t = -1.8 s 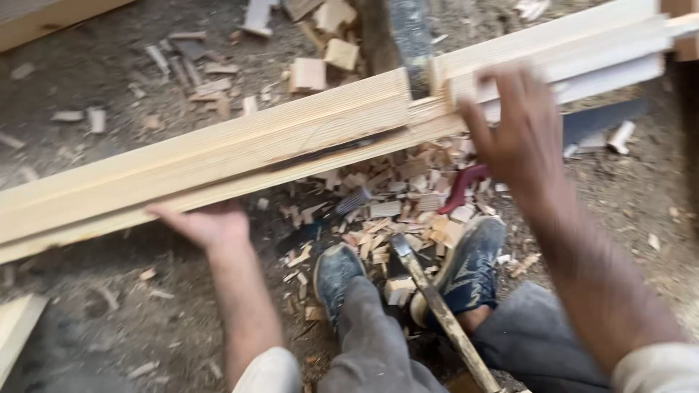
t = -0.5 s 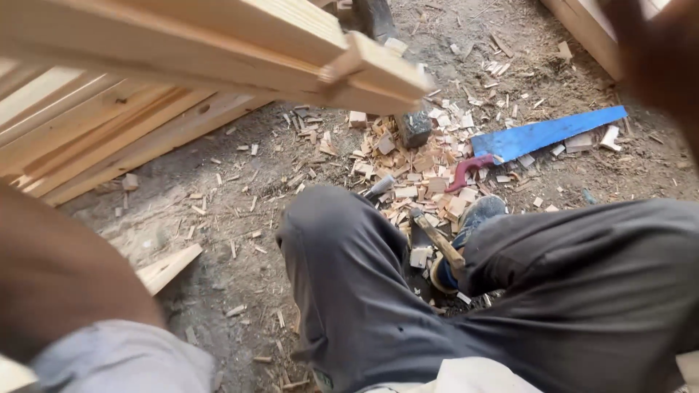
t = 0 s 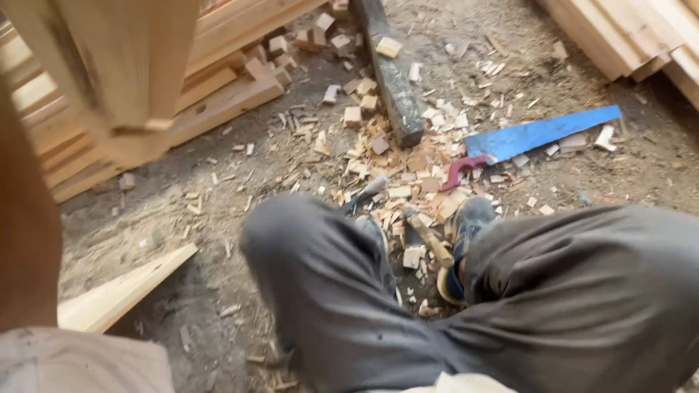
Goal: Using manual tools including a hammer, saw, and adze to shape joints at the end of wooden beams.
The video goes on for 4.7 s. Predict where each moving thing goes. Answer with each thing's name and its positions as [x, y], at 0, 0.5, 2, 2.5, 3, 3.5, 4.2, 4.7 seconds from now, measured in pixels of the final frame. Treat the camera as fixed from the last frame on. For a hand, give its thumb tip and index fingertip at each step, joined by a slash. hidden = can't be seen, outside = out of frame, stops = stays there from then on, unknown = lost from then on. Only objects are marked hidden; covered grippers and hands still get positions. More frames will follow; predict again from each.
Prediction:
long pale notched wooden beam: hidden [381, 109] [260, 192] [263, 186] [262, 180] [262, 181] [258, 192] [260, 186]
blue hand saw with red handle: [522, 140] [522, 140] [508, 154] [473, 124] [402, 139] [443, 230] [432, 180] [401, 145]

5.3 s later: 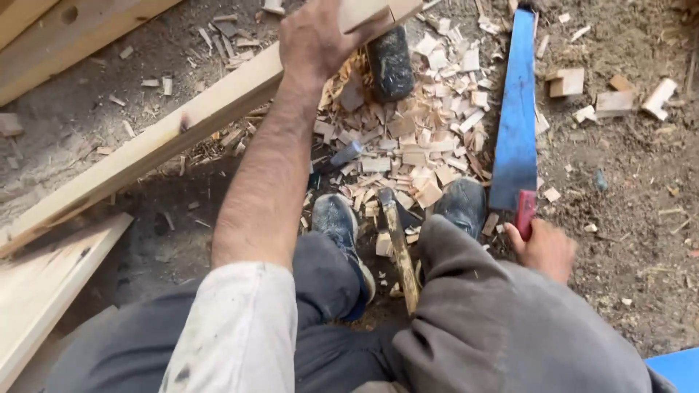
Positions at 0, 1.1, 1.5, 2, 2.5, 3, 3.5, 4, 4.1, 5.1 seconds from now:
long pale notched wooden beam: [202, 118] [221, 113] [227, 107] [219, 101] [216, 109] [208, 115] [212, 114] [224, 132] [224, 121] [217, 122]
blue hand saw with red handle: [518, 136] [512, 71] stops
wooden-handled adze with steel head: [399, 247] [502, 68] [556, 50] [454, 54] [472, 53] [538, 47] [468, 60] [480, 67] [475, 70] [459, 70]
left hand: [380, 25]/outside [365, 41]/[349, 9] [382, 35]/[345, 2] [371, 33]/outside [369, 36]/[339, 2] [368, 42]/[334, 12] [365, 53]/[335, 10] [379, 106]/[354, 53] [376, 103]/[335, 32] [375, 101]/[331, 31]
right hand: [509, 228]/[531, 234] [503, 91]/[469, 107] [524, 79]/[485, 97] [463, 88]/[439, 110] [482, 83]/[451, 104] [533, 77]/[493, 89] [464, 93]/[440, 107] [482, 105]/[455, 123] [475, 110]/[450, 128] [473, 103]/[448, 129]

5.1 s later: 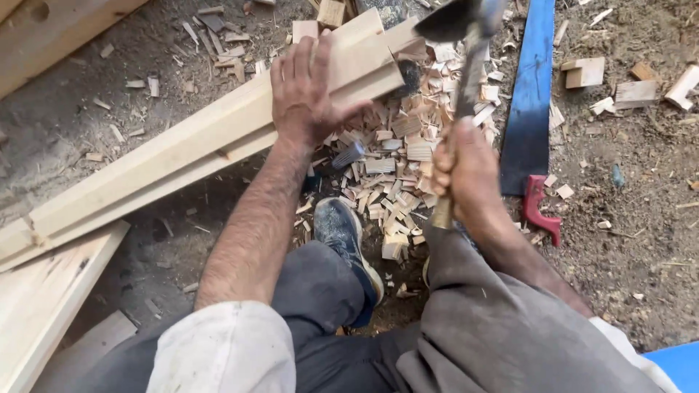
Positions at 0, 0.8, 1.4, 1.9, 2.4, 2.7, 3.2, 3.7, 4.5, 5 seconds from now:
wooden-handled adze with steel head: [466, 93] [446, 101] [542, 102] [435, 109] [497, 95] [457, 98] [503, 96] [432, 100] [496, 100] [452, 93]
left hand: [374, 110]/[324, 36] [374, 111]/[321, 39] [375, 113]/[322, 38] [371, 112]/[318, 38] [369, 112]/[316, 37] [369, 108]/[316, 32] [370, 109]/[316, 36] [370, 116]/[319, 41] [338, 116]/[324, 43] [336, 112]/[326, 38]
right hand: [480, 121]/[452, 145] [449, 133]/[434, 149] [508, 127]/[477, 135] [445, 135]/[430, 150] [492, 120]/[462, 135] [467, 122]/[445, 140] [475, 120]/[452, 136] [434, 137]/[419, 152] [502, 112]/[469, 130] [455, 117]/[436, 134]

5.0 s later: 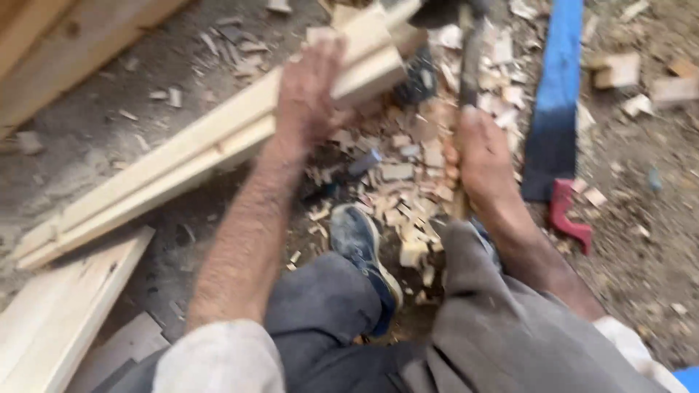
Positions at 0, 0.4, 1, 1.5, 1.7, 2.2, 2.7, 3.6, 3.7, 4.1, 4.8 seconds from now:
long pale notched wooden beam: [218, 140] [220, 141] [219, 139] [218, 140] [220, 140] [217, 142] [218, 147] [206, 143] stops
wooden-handled adze with steel head: [467, 87] [451, 102] [519, 84] [558, 71] [446, 96] [451, 97] [450, 95] [440, 92] [461, 87] [432, 91] [523, 63]
left hand: [352, 111]/[341, 38] [352, 112]/[336, 40] [349, 110]/[335, 38] [350, 110]/[334, 39] [346, 108]/[334, 36] [341, 104]/[330, 35] [340, 110]/[328, 41] [334, 103]/[323, 32] [334, 104]/[324, 35] [340, 114]/[322, 38] [343, 112]/[324, 36]
right hand: [470, 112]/[451, 130] [449, 124]/[432, 143] [517, 95]/[487, 113] [540, 84]/[497, 101] [454, 115]/[435, 134] [464, 116]/[443, 135] [448, 113]/[428, 134] [449, 106]/[432, 127] [466, 100]/[444, 121] [439, 109]/[427, 128] [488, 103]/[469, 105]

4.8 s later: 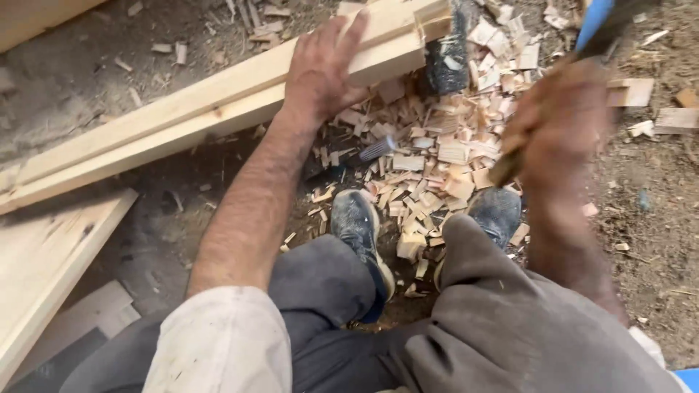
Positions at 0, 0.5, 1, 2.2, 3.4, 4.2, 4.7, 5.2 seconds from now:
long pale notched wooden beam: [216, 109] [210, 107] [207, 111] [244, 127] [249, 103] [243, 104] [239, 120] [247, 119]
blue hand saw with red handle: [595, 22] [595, 22] [595, 22] [584, 128] [601, 118] [518, 168] [516, 122] [523, 154]
wooden-handled adze with steel head: [577, 60] [481, 85] [472, 93] outside stops
left hand: [365, 94]/[359, 10] [358, 88]/[355, 9] [352, 94]/[351, 16] [389, 49]/[363, 35] [426, 46]/outside [414, 42]/outside [423, 54]/[391, 18] [423, 60]/[394, 26]
right hand: [536, 97]/[510, 98] [482, 108]/[475, 119] [485, 122]/[468, 134] [577, 238]/[583, 242] [564, 226]/[550, 227] [534, 279]/[532, 270] [537, 239]/[525, 248] [555, 289]/[560, 275]

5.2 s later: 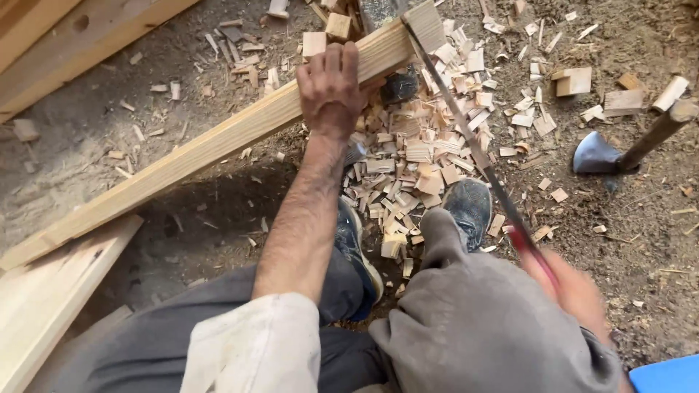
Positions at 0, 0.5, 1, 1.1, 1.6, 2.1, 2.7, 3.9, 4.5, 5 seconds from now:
blue hand saw with red handle: [472, 147] [506, 155] [499, 143] stops
wooden-handled adze with steel head: [638, 148] [638, 148] [629, 144] [623, 141] [456, 103] [445, 99] [548, 86] [468, 100] [519, 100] [478, 113]
left hand: [378, 76]/[345, 49] [372, 69]/[341, 30] [374, 74]/[336, 42] [369, 72]/[337, 43] [350, 60]/[332, 45] [361, 67]/[330, 49] [346, 64]/[328, 49] [342, 67]/[323, 45] [366, 127]/[331, 73] [374, 122]/[333, 67]
right hand: [529, 277]/[535, 264] [521, 235]/[532, 233] [670, 132]/[632, 114] [644, 130]/[626, 127] [464, 118]/[439, 140] [467, 111]/[439, 133] [566, 83]/[515, 101] [485, 102]/[449, 122] [517, 125]/[482, 139] [481, 125]/[453, 141]

